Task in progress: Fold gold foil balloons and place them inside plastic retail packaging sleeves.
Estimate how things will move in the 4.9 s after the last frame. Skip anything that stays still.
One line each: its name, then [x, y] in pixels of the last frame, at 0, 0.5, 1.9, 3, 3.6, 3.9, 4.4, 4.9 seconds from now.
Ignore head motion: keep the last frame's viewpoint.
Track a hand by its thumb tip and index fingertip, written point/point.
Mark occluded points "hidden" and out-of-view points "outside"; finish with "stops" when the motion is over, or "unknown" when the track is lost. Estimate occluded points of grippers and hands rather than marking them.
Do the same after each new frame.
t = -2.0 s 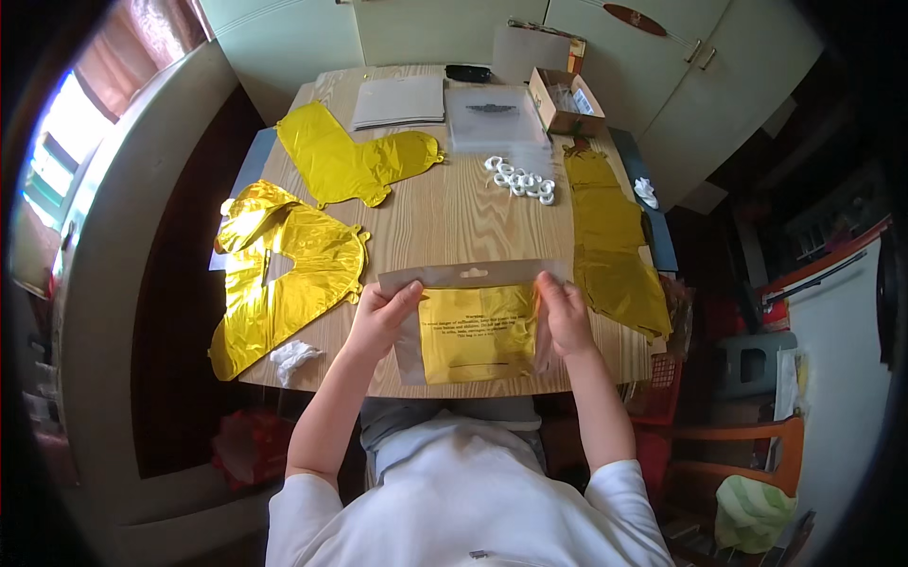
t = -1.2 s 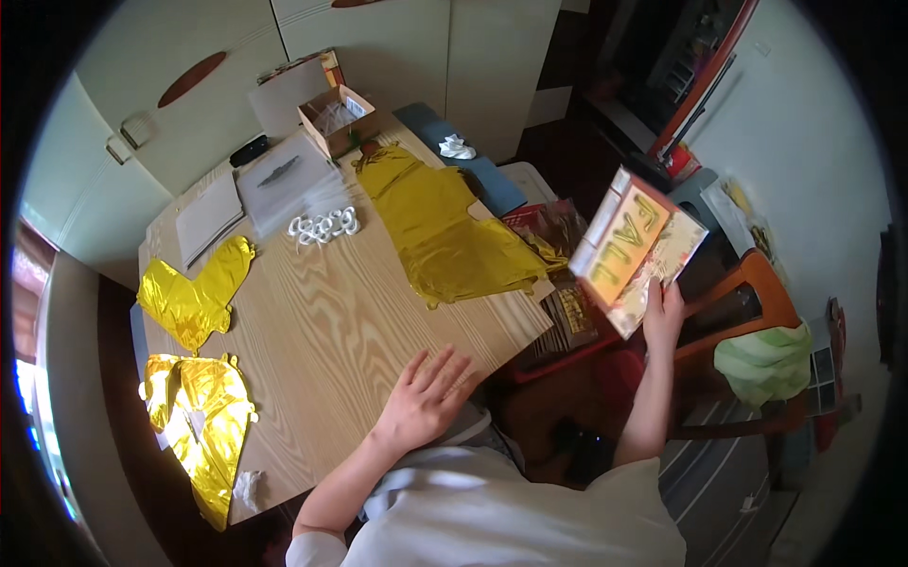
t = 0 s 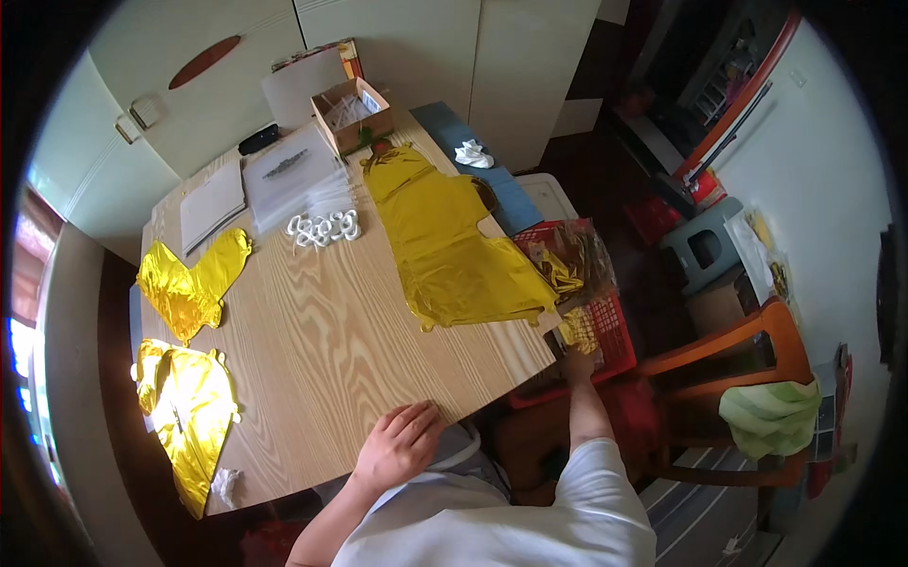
gold foil letter A balloon: [189, 411] [189, 411] [189, 411] [189, 411] [195, 428] [207, 421] [175, 438] [153, 409]
left hand: [431, 440]/[443, 421] [430, 440]/[442, 420] [375, 491]/[381, 496] [286, 487]/[288, 483] [209, 516]/[206, 508] [211, 510]/[210, 504] [207, 452]/[175, 436] [125, 431]/[129, 431]
right hand: [567, 356]/[574, 345] [587, 346]/[588, 350] [355, 531]/[360, 524] [245, 417]/[223, 404] [235, 404]/[236, 397] [205, 404]/[204, 402] [183, 408]/[181, 412] [230, 408]/[216, 375]

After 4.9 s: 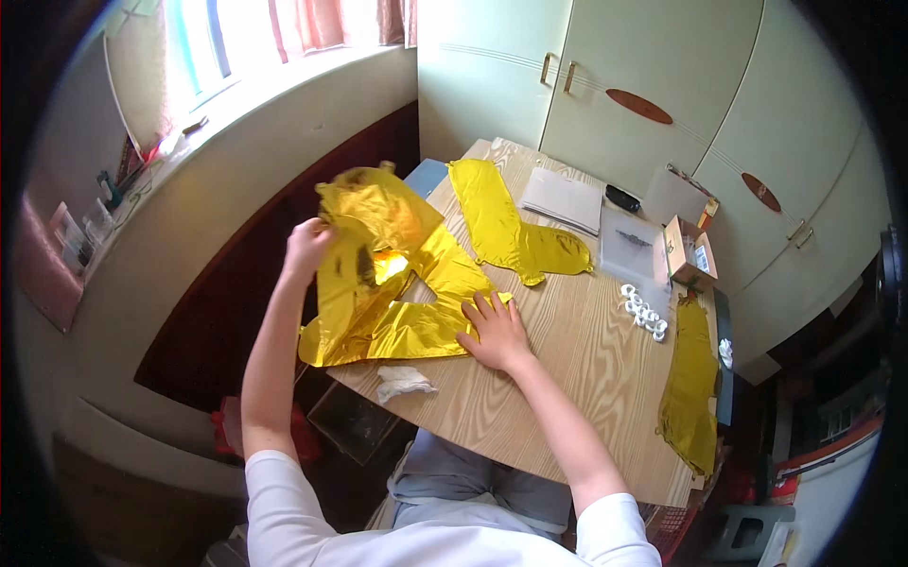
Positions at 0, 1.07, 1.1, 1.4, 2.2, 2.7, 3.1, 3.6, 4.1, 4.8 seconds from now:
gold foil letter A balloon: [369, 248] [180, 268] [183, 264] [311, 283] [658, 356] [739, 381] [662, 440] [675, 422] [674, 399] [669, 397]
left hand: [330, 227]/[330, 230] [150, 213]/[146, 218] [161, 210]/[157, 213] [315, 227]/[302, 224] [577, 270]/[582, 265] [627, 276]/[639, 248] [604, 379]/[609, 338] [589, 400]/[598, 354] [590, 378]/[604, 336] unknown
right hand: [458, 335]/[468, 302] [425, 376]/[429, 340] [411, 393]/[411, 357] [414, 382]/[414, 383] [513, 425]/[614, 399] [616, 452]/[611, 440] [643, 431]/[641, 425] [645, 447]/[669, 425] [617, 443]/[628, 419] [664, 388]/[680, 368]

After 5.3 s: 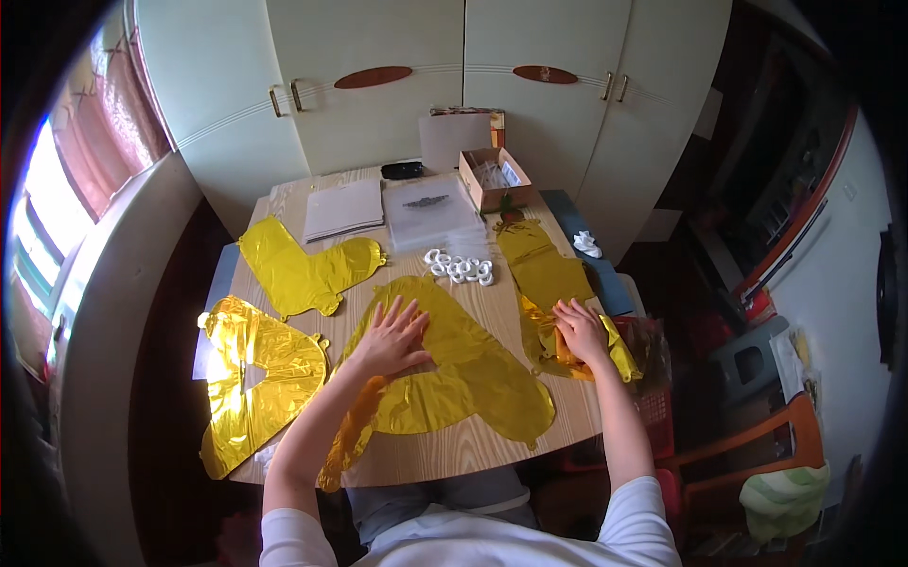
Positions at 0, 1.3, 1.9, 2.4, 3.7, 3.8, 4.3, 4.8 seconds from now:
gold foil letter F balloon: [556, 301] [464, 396] [429, 369] [425, 373] [405, 374] [383, 352] stops
left hand: [430, 356]/[427, 312] [438, 350]/[416, 309] [392, 303]/[374, 299] [393, 291]/[386, 289] [418, 338]/[405, 301] [381, 326]/[374, 294] [317, 318]/[317, 299] [309, 292]/[311, 289]
right hand: [557, 320]/[556, 309] [437, 442]/[434, 435] [436, 458]/[430, 420] [450, 327]/[452, 302] [441, 335]/[441, 302] [426, 332]/[424, 299] [346, 297]/[344, 298] [328, 301]/[312, 280]

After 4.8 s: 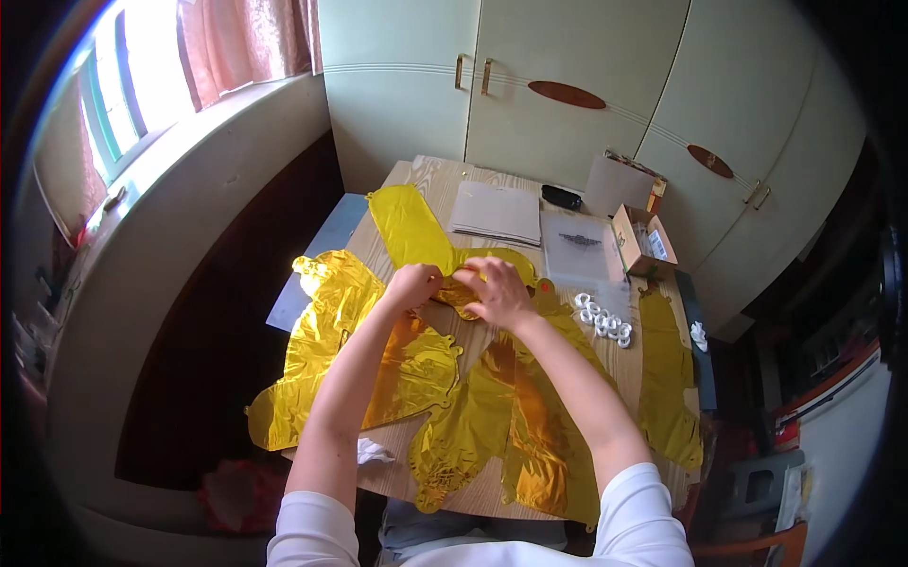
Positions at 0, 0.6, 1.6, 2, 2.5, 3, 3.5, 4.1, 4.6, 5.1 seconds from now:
gold foil letter L balloon: [437, 261] [442, 258] [445, 262] [448, 260] [451, 258] [447, 239] [400, 135] [365, 117] [350, 129] [622, 266]
left hand: [439, 282]/[439, 279] [437, 274]/[435, 270] [442, 279]/[437, 271] [436, 276]/[432, 270] [439, 274]/[434, 269] [418, 241]/[417, 238] [375, 124]/[369, 123] [339, 39]/[336, 42] [374, 42]/[362, 43] [562, 266]/[578, 260]
right hand: [465, 303]/[460, 276] [446, 296]/[451, 296] [480, 269]/[475, 256] [521, 255]/[532, 250] [499, 281]/[517, 264] [435, 306]/[445, 274] unknown

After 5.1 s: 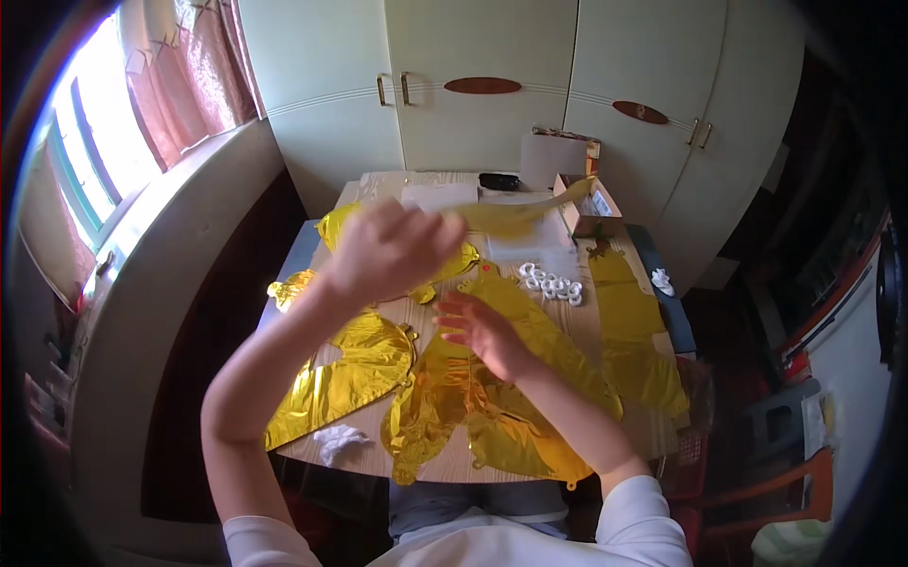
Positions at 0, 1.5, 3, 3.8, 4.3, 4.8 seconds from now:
gold foil letter L balloon: [490, 220] [515, 399] [525, 404] [526, 412] stops
left hand: [440, 235]/[445, 225] [526, 392]/[528, 344] [531, 399]/[528, 348] [531, 399]/[514, 344] [531, 402]/[510, 356] [531, 401]/[510, 345]
right hand: [470, 307]/[446, 294] [555, 367]/[548, 356] [541, 351]/[552, 333] [546, 380]/[532, 359] [535, 365]/[527, 346] [536, 362]/[530, 334]

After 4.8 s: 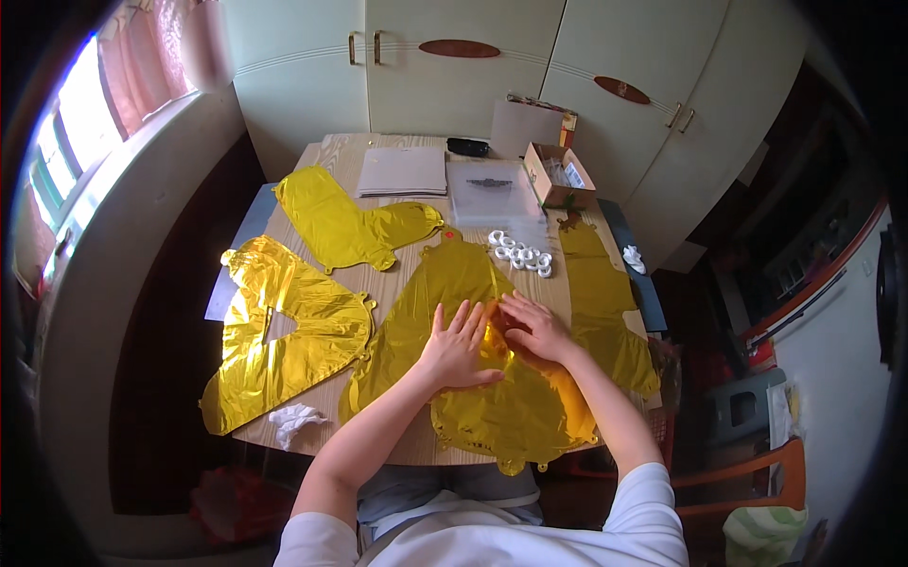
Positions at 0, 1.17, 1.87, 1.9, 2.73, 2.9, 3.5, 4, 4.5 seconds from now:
gold foil letter L balloon: [497, 387] [497, 378] [496, 382] [496, 383] [497, 388] [495, 388] [489, 384] [476, 390] [476, 391]
left hand: [500, 376]/[478, 316] [500, 347]/[472, 298] [494, 349]/[505, 322] [494, 349]/[504, 321] unknown

